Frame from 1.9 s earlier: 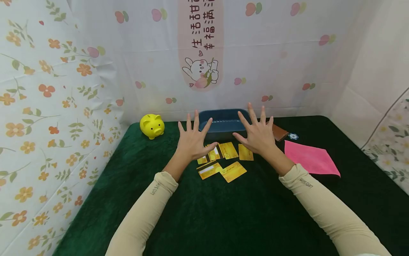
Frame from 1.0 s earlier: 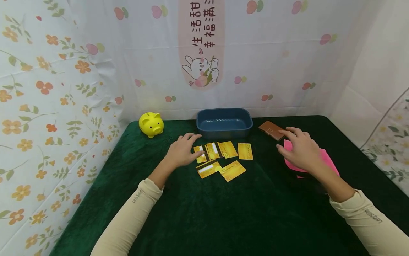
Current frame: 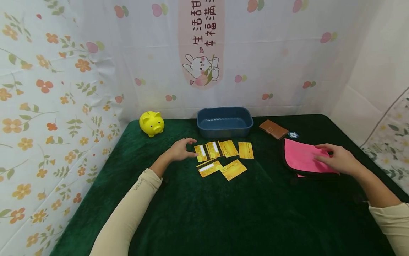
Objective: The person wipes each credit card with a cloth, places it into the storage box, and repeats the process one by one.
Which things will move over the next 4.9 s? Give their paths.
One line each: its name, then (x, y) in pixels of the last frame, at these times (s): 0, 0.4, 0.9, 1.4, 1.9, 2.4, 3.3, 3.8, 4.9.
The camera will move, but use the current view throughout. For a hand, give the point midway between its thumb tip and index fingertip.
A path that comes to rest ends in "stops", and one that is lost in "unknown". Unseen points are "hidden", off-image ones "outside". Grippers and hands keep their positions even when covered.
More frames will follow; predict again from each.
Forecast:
yellow credit card: (201, 154) (201, 154) (201, 153) (200, 153) (200, 151) (198, 151) (198, 145) (204, 146) (217, 145)
pink cloth: (309, 157) (308, 157) (308, 157) (306, 157) (306, 155) (305, 154) (300, 147) (289, 149) (260, 160)
left hand: (199, 148) (200, 149) (201, 152) (201, 153) (199, 151) (196, 147) (195, 140) (199, 142) (209, 143)
right hand: (317, 152) (320, 156) (322, 157) (318, 155) (318, 152) (318, 150) (315, 138) (305, 140) (275, 150)

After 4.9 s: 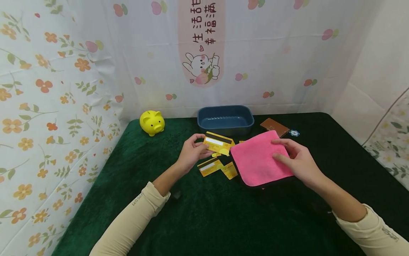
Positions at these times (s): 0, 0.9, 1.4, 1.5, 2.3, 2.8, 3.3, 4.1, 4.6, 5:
yellow credit card: (218, 144) (228, 147) (225, 143) (226, 144) (229, 145) (224, 142) (229, 144) (229, 144) (227, 145) (224, 142)
pink cloth: (261, 159) (265, 157) (261, 153) (262, 153) (261, 149) (265, 146) (264, 148) (263, 147) (264, 137) (275, 136)
left hand: (210, 142) (218, 145) (216, 145) (217, 145) (219, 145) (215, 145) (220, 145) (219, 146) (218, 146) (215, 145)
right hand: (276, 148) (277, 146) (277, 140) (277, 139) (278, 138) (283, 134) (277, 136) (279, 127) (284, 122) (291, 121)

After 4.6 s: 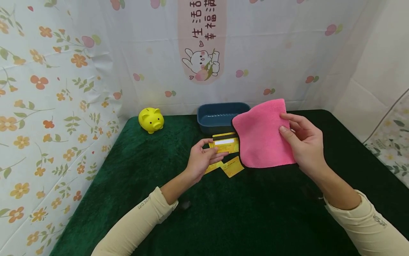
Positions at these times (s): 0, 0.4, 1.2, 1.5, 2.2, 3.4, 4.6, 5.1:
yellow credit card: (227, 143) (224, 140) (230, 141) (230, 142) (234, 142) (235, 136) (233, 138) (234, 134)
pink cloth: (265, 136) (276, 134) (273, 145) (264, 151) (257, 158) (249, 160) (255, 157) (252, 160)
left hand: (218, 145) (215, 144) (220, 144) (221, 143) (226, 143) (229, 147) (223, 145) (226, 144)
right hand: (286, 121) (293, 119) (286, 129) (274, 133) (257, 138) (240, 149) (250, 138) (245, 145)

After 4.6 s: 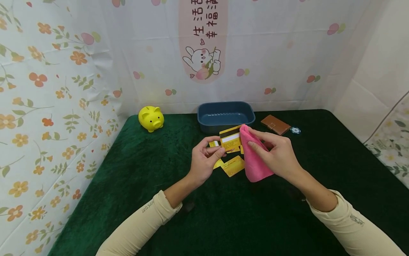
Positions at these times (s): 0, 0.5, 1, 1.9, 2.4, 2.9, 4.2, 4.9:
pink cloth: (256, 157) (253, 160) (252, 165) (256, 160) (259, 157) (258, 163) (250, 171) (250, 171)
left hand: (224, 145) (227, 144) (226, 143) (222, 145) (219, 144) (221, 142) (238, 146) (241, 149)
right hand: (252, 137) (246, 145) (243, 153) (259, 139) (265, 134) (261, 140) (249, 147) (249, 147)

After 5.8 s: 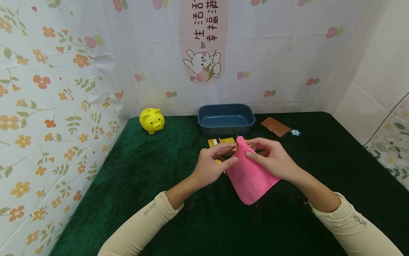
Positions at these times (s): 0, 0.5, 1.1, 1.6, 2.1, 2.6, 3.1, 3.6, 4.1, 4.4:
yellow credit card: (235, 148) (234, 151) (227, 141) (229, 141) (233, 144) (233, 143) (231, 140) (230, 140) (233, 142) (233, 142)
pink cloth: (251, 173) (252, 172) (255, 167) (262, 165) (260, 167) (261, 166) (261, 159) (259, 157) (256, 158) (253, 157)
left hand: (239, 152) (234, 151) (219, 140) (220, 142) (224, 145) (224, 143) (220, 140) (221, 142) (225, 142) (227, 141)
right hand: (248, 149) (250, 148) (256, 145) (264, 143) (260, 144) (261, 144) (266, 137) (260, 135) (249, 137) (245, 138)

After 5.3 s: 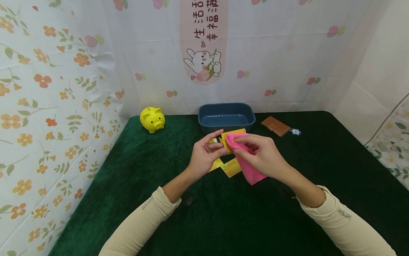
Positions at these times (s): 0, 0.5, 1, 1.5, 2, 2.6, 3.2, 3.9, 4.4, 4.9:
yellow credit card: (234, 137) (233, 135) (227, 142) (232, 144) (233, 141) (229, 136) (229, 133) (229, 137) (227, 139) (226, 139)
pink cloth: (250, 161) (246, 163) (245, 160) (250, 158) (253, 155) (251, 158) (249, 163) (242, 168) (244, 162) (247, 158)
right hand: (238, 147) (233, 148) (236, 143) (245, 138) (249, 136) (246, 140) (241, 146) (236, 148) (244, 141) (250, 137)

